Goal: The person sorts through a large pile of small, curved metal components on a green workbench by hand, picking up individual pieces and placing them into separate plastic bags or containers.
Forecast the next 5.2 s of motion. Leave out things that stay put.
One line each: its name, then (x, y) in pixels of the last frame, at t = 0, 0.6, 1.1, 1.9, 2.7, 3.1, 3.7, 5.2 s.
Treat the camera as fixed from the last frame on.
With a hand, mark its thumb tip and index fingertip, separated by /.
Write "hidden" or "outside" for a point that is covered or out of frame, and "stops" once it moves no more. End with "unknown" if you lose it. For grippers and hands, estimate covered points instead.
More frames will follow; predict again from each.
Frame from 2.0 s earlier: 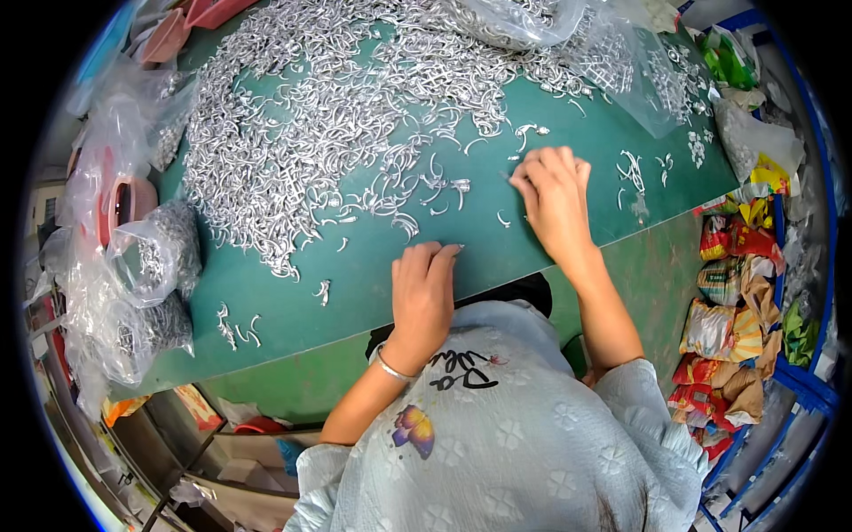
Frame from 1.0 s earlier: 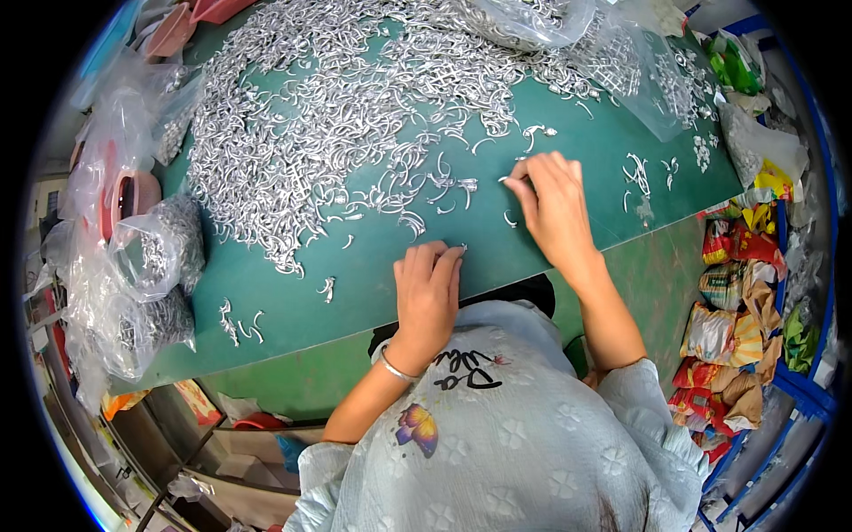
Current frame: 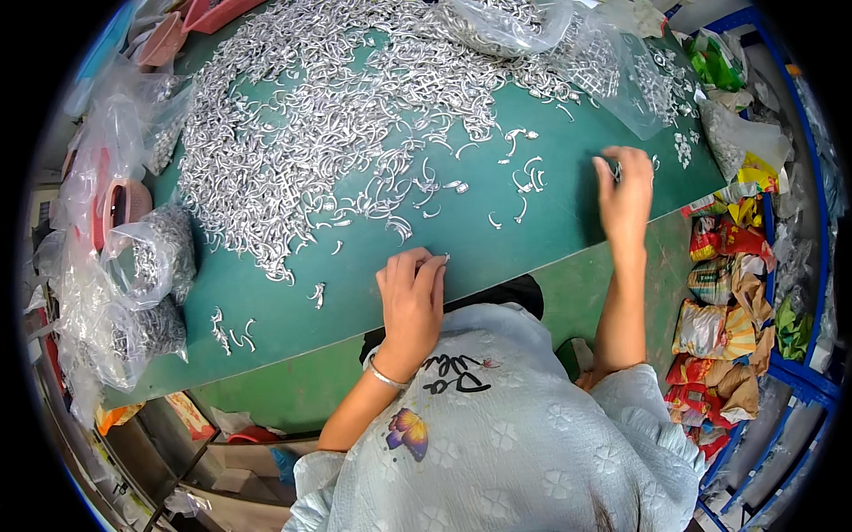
curved silver metal piece: (494, 221) (494, 221) (494, 221) (467, 237) (478, 252) hidden hidden hidden
bunch of curved metal pieces: hidden hidden hidden hidden hidden (480, 245) (467, 249) (439, 270)
left hand: (440, 271)/(444, 258) (441, 273)/(444, 261) (438, 272)/(445, 260) (441, 273)/(446, 255) (460, 270)/(466, 243) (468, 280)/(476, 256) (464, 289)/(476, 272) (457, 269)/(494, 272)
right hand: (594, 164)/(603, 154) (539, 189)/(549, 181) (546, 165)/(549, 151) (473, 241)/(478, 233) (506, 234)/(516, 216) (498, 243)/(497, 234) (492, 238)/(485, 228) (497, 265)/(494, 258)

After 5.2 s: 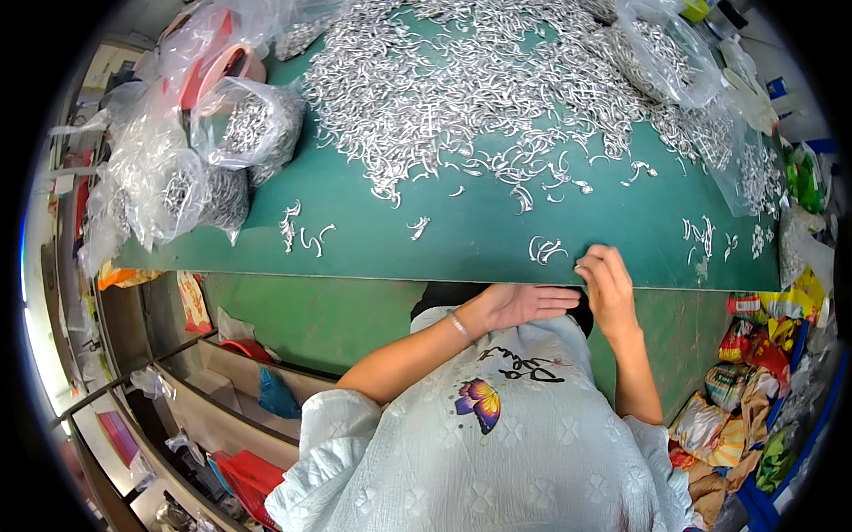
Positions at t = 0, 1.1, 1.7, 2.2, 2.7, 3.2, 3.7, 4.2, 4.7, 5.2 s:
left hand: (541, 263)/(570, 280) (438, 240)/(436, 227) (539, 267)/(545, 236) (509, 214)/(520, 197) (516, 212)/(520, 190) (443, 204)/(444, 185) (476, 216)/(468, 198) (428, 234)/(424, 228) (438, 237)/(434, 226) (415, 239)/(419, 230)
right hand: (581, 272)/(583, 264) (505, 216)/(509, 210) (567, 189)/(575, 182) (561, 175)/(563, 169) (552, 210)/(556, 201) (480, 244)/(480, 236) (514, 198)/(522, 192) (478, 223)/(488, 221) (510, 164)/(506, 155) (503, 168)/(502, 161)

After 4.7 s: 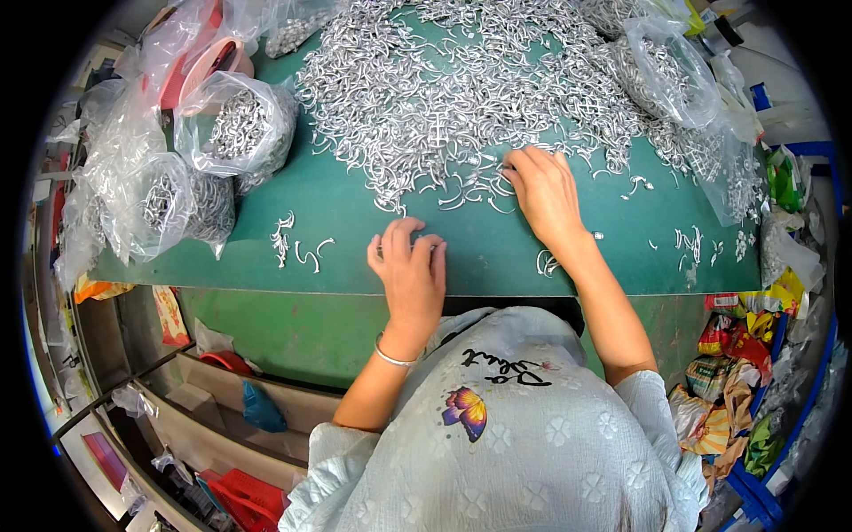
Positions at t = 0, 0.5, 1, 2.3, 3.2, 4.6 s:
bunch of curved metal pieces: (547, 263) (547, 263) (547, 263) (547, 263) (547, 263) (501, 255)
curved silver metal piece: hidden (501, 176) (608, 198) hidden hidden hidden
left hand: (439, 249)/(437, 240) (416, 252)/(421, 243) (417, 258)/(425, 240) (469, 263)/(479, 247) (483, 228)/(486, 203) (491, 267)/(498, 253)
right hand: (513, 176)/(509, 166) (507, 180)/(505, 173) (613, 199)/(614, 195) (637, 252)/(643, 250) (508, 176)/(511, 159) (515, 212)/(512, 186)

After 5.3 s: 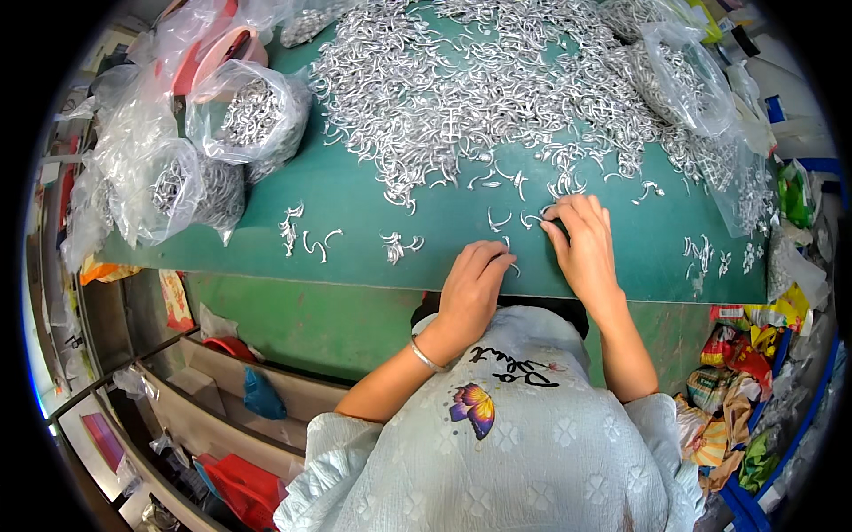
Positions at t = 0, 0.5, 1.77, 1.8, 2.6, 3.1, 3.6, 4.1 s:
curved silver metal piece: hidden hidden hidden hidden hidden hidden (529, 239) (608, 217)
left hand: (500, 274)/(510, 256) (518, 279)/(527, 259) (519, 270)/(518, 260) (519, 271)/(518, 260) (512, 272)/(523, 259) (499, 262)/(512, 245) (507, 263)/(512, 240) (508, 267)/(511, 248)
right hand: (543, 226)/(549, 215) (541, 227)/(530, 215) (513, 183)/(518, 178) (510, 181)/(514, 176) (537, 202)/(542, 196) (577, 206)/(584, 192) (536, 250)/(546, 247) (611, 229)/(614, 231)

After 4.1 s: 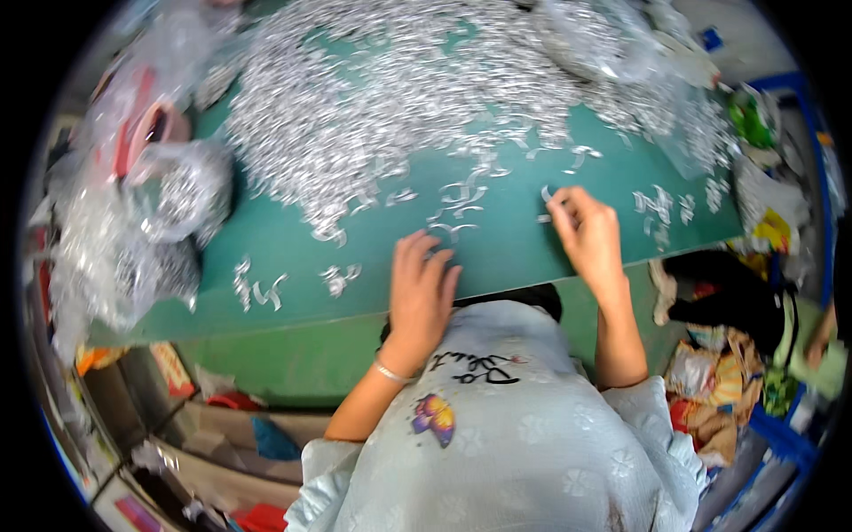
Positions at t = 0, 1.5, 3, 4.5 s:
curved silver metal piece: (546, 194) (683, 205) hidden hidden
left hand: (454, 271)/(450, 252) (449, 231)/(452, 220) (450, 235)/(451, 215) (435, 259)/(428, 234)
right hand: (552, 206)/(556, 206) (688, 209)/(692, 206) (599, 188)/(585, 175) (489, 219)/(493, 212)

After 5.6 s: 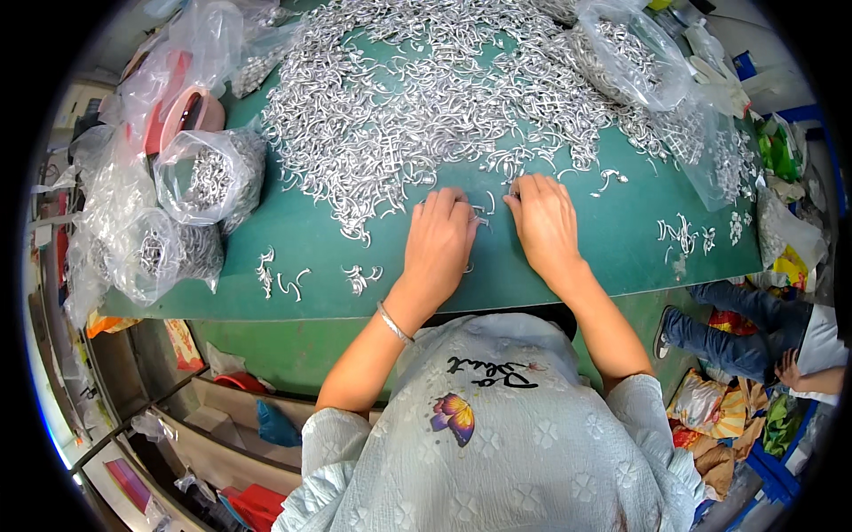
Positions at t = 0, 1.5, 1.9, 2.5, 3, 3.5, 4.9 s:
small handful of curved metal pieces: hidden (466, 205) (455, 210) (452, 207) (459, 203) (495, 234) (481, 228)
curved silver metal piece: hidden (570, 196) (554, 181) (570, 174) (572, 187) (540, 206) hidden
left hand: (475, 223)/(470, 214) (456, 206)/(461, 193) (452, 213)/(454, 203) (451, 211)/(450, 198) (443, 195)/(457, 187) (496, 197)/(518, 221) (474, 201)/(494, 201)
right hand: (509, 199)/(517, 193) (563, 197)/(566, 196) (548, 191)/(557, 175) (566, 183)/(574, 181) (559, 192)/(562, 191) (536, 217)/(529, 212) (513, 203)/(522, 198)

